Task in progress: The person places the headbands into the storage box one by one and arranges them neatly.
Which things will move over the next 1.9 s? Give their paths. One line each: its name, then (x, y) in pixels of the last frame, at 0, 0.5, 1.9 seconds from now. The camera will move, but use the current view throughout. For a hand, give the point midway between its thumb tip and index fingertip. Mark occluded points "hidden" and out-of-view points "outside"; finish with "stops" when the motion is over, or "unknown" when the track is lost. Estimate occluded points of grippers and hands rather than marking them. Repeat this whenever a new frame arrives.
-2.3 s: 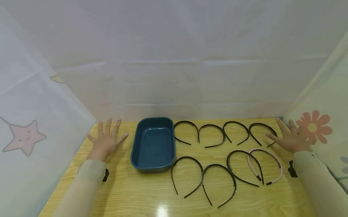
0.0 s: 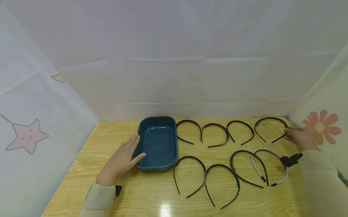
black toothed headband: (271, 129) (264, 124) (209, 115)
right hand: (280, 126) (273, 123) (222, 116)

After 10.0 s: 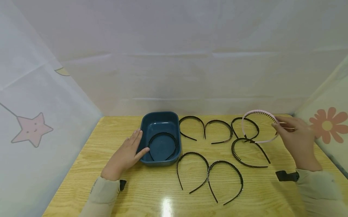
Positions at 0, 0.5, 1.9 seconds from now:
pink toothed headband: (260, 126) (243, 126) (189, 124)
right hand: (269, 120) (254, 121) (197, 118)

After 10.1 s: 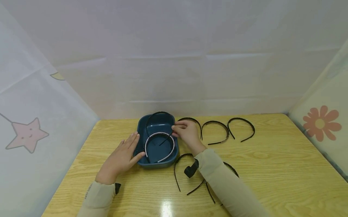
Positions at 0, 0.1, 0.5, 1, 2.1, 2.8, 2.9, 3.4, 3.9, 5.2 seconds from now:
black toothed headband: (160, 127) (158, 128) (158, 129) (159, 133) stops
right hand: (169, 125) (167, 125) (164, 126) (163, 126) (190, 120) (227, 117) (232, 117) (248, 124) (248, 133) (250, 128)

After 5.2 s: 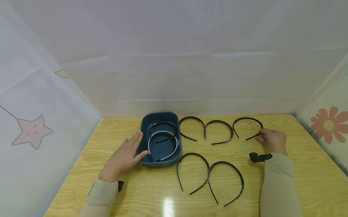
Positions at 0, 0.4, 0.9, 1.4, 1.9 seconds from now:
thin black headband: (248, 128) (248, 124) (239, 121) (226, 117) (210, 116)
right hand: (255, 129) (255, 125) (249, 120) (236, 116) (220, 115)

